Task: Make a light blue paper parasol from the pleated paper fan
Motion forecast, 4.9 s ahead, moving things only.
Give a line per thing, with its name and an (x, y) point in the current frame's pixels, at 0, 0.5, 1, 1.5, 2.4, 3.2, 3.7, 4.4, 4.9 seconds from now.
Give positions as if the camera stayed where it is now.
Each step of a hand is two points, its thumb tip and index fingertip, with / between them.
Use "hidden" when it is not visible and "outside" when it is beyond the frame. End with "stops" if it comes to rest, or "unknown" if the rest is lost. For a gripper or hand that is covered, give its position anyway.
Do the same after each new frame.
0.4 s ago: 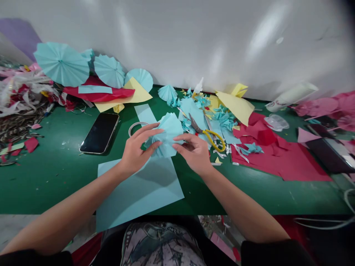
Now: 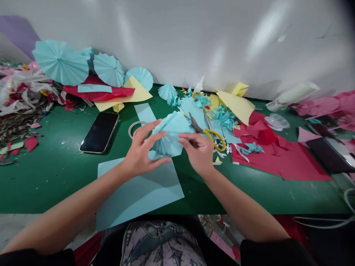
light blue pleated paper fan: (169, 135) (165, 133) (168, 139) (170, 146) (167, 154) (165, 156) (165, 157) stops
left hand: (171, 158)/(169, 134) (151, 136)/(153, 126) (156, 140)/(160, 132) (159, 142)/(160, 137) (168, 153)/(171, 141) (160, 149)/(167, 145) (162, 149)/(169, 146) (160, 149)/(167, 150) (162, 154)/(165, 155)
right hand: (179, 138)/(177, 136) (184, 135)/(188, 119) (187, 137)/(186, 137) (185, 137)/(185, 135) (176, 147)/(174, 149) (172, 150)/(170, 150) (174, 147)/(172, 149) (173, 144)/(170, 148) (173, 147)/(167, 150)

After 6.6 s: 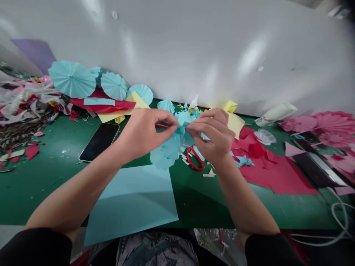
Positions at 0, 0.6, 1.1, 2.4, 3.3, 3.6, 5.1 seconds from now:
light blue pleated paper fan: (174, 140) (176, 143) (175, 142) (177, 140) (180, 132) (168, 147) (168, 159)
left hand: (175, 127)/(179, 128) (175, 130)/(177, 129) (174, 131)/(175, 132) (172, 133)/(174, 135) (169, 123)/(169, 116) (164, 133)/(158, 128) (164, 145)/(167, 145)
right hand: (190, 124)/(187, 131) (188, 130)/(187, 126) (186, 130)/(185, 132) (183, 134)/(181, 136) (201, 121)/(202, 126) (183, 140)/(185, 140) (169, 165)/(165, 158)

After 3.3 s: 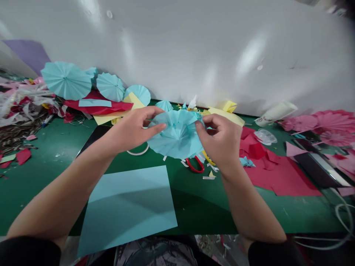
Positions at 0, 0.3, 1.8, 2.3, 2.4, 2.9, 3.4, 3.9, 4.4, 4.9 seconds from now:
light blue pleated paper fan: (177, 134) (165, 149) (166, 162) (166, 162) (166, 161) (168, 158) stops
left hand: (165, 125)/(165, 117) (160, 135)/(155, 130) (161, 147)/(164, 147) (159, 158)/(165, 149) (157, 158)/(165, 150) (162, 161)/(165, 143) (161, 160)/(154, 137) (159, 163)/(158, 137) (156, 159)/(159, 141) (157, 163)/(157, 150)
right hand: (199, 122)/(201, 128) (181, 142)/(183, 142) (167, 169)/(162, 161) (167, 167)/(161, 161) (168, 167)/(161, 161) (166, 168)/(163, 160) (164, 174)/(161, 162) (167, 164)/(162, 158) (169, 162)/(167, 158) (170, 160)/(169, 158)

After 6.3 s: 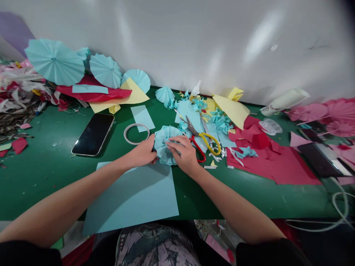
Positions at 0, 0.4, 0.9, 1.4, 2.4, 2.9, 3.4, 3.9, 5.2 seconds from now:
left hand: (158, 154)/(161, 146) (153, 141)/(151, 142) (161, 140)/(157, 143) (160, 140)/(155, 146) (160, 148)/(155, 145) (161, 145)/(156, 143) (163, 136)/(157, 127) (163, 135)/(164, 131) (168, 144)/(167, 139)
right hand: (170, 146)/(164, 144) (172, 145)/(167, 142) (172, 144)/(167, 142) (169, 145)/(167, 144) (169, 146)/(162, 143) (167, 147)/(164, 144) (167, 147)/(164, 146) (167, 147)/(165, 144) (184, 144)/(188, 140)

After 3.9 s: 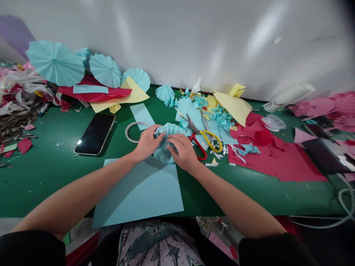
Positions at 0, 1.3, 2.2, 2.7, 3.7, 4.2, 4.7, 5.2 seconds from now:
light blue pleated paper fan: (168, 142) (173, 146) (177, 146) stops
left hand: (164, 133)/(164, 129) (169, 142)/(167, 137) (169, 144)/(171, 145) (172, 153)/(176, 151) (169, 146)/(171, 144) (170, 149)/(177, 148) (171, 150)/(176, 150) (171, 145)/(173, 147)
right hand: (168, 145)/(166, 142) (184, 142)/(188, 137) (185, 144)/(186, 144) (182, 147)/(180, 147) (184, 150)/(183, 145) (180, 148)/(180, 149) (181, 148)/(178, 150) (181, 147)/(182, 140)

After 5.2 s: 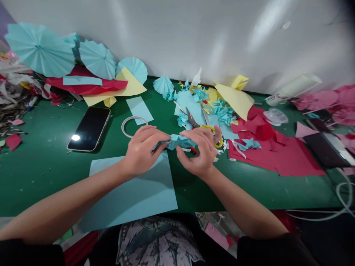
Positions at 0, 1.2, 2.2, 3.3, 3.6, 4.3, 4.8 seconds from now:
left hand: (169, 141)/(171, 143) (164, 130)/(169, 139) (170, 148)/(174, 147) (167, 142)/(170, 141) (167, 145)/(173, 147) (163, 139)/(170, 142) (166, 143)/(172, 145)
right hand: (179, 143)/(181, 135) (184, 134)/(180, 133) (178, 143)/(178, 146) (180, 142)/(184, 138) (182, 145)/(183, 149) (185, 143)/(183, 148) (180, 145)/(177, 148)

